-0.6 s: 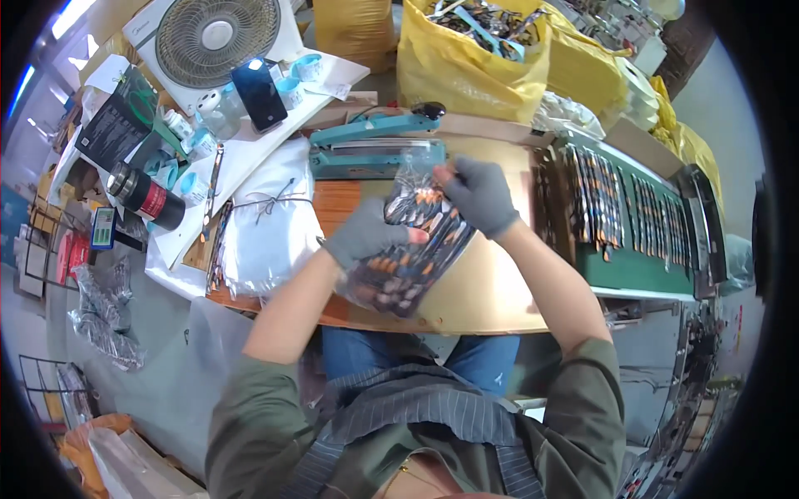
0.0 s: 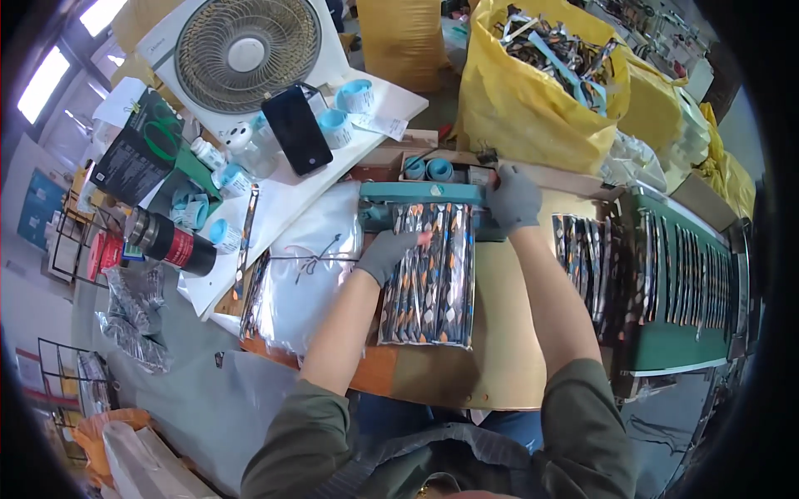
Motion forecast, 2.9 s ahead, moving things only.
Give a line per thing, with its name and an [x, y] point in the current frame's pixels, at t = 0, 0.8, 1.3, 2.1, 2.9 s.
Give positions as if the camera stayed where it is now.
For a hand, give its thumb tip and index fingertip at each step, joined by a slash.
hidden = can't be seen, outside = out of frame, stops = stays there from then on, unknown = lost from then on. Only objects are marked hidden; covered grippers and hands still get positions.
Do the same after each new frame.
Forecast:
clear plastic bag of patterned strips: [428, 274] [452, 291] [406, 330] stops
single dark argyle-patterned strip: [246, 240] [246, 240] [246, 240] [431, 367] [474, 386]
left hand: [428, 236]/[428, 236] [446, 303]/[438, 280] [288, 278]/[286, 277] [371, 406]/[376, 392] [434, 446]/[434, 441]
right hand: [491, 173]/[499, 174] [448, 321]/[462, 284] [497, 343]/[503, 327] [534, 366]/[515, 344] [556, 431]/[569, 438]

